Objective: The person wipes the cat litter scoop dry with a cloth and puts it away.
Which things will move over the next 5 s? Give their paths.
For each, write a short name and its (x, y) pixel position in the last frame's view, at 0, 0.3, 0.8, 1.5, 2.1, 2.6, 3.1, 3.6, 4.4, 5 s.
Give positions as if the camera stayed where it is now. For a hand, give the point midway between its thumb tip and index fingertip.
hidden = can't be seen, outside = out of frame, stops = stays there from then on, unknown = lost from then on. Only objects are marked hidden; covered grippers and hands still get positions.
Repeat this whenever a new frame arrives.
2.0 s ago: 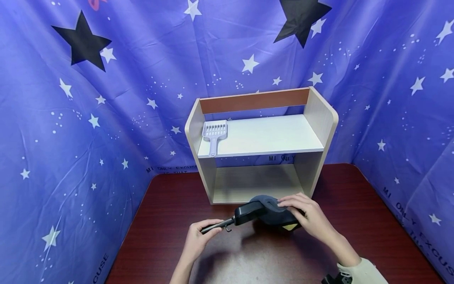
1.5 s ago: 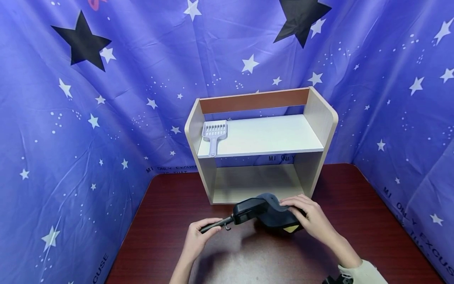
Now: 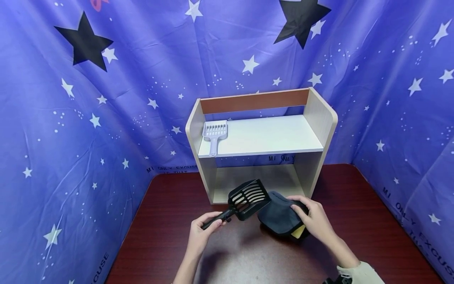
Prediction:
black cat litter scoop: (240, 206) (243, 205) (246, 208) (247, 210) (247, 207) (245, 203) stops
gray and yellow cloth: (283, 216) (281, 215) (278, 209) (274, 203) (273, 201) (272, 207) (270, 211) (268, 215) (264, 220) (263, 222)
left hand: (224, 218) (229, 220) (238, 228) (245, 230) (247, 228) (247, 224) (246, 221) (246, 219) (250, 219) (250, 221)
right hand: (293, 203) (290, 202) (287, 199) (282, 193) (280, 194) (275, 201) (273, 207) (271, 211) (266, 215) (264, 218)

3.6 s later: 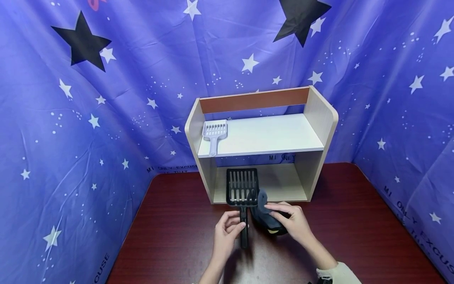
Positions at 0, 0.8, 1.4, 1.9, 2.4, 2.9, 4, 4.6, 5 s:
gray and yellow cloth: (268, 215) (265, 220) (264, 222) (265, 222) (272, 218) (278, 209) (276, 210) (272, 214) (270, 217)
right hand: (271, 211) (266, 215) (264, 218) (271, 213) (280, 204) (286, 194) (280, 198) (278, 205) (276, 208)

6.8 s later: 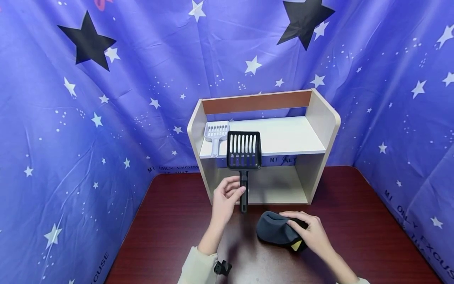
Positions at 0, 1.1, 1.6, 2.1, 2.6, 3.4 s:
black cat litter scoop: (244, 163) (246, 139) stops
gray and yellow cloth: (281, 231) (286, 235) (288, 235) (290, 235) (294, 231) (309, 228)
left hand: (246, 183) (247, 150) (246, 146) (245, 147) (244, 153) (237, 172)
right hand: (288, 218) (294, 222) (296, 222) (299, 222) (304, 217) (329, 219)

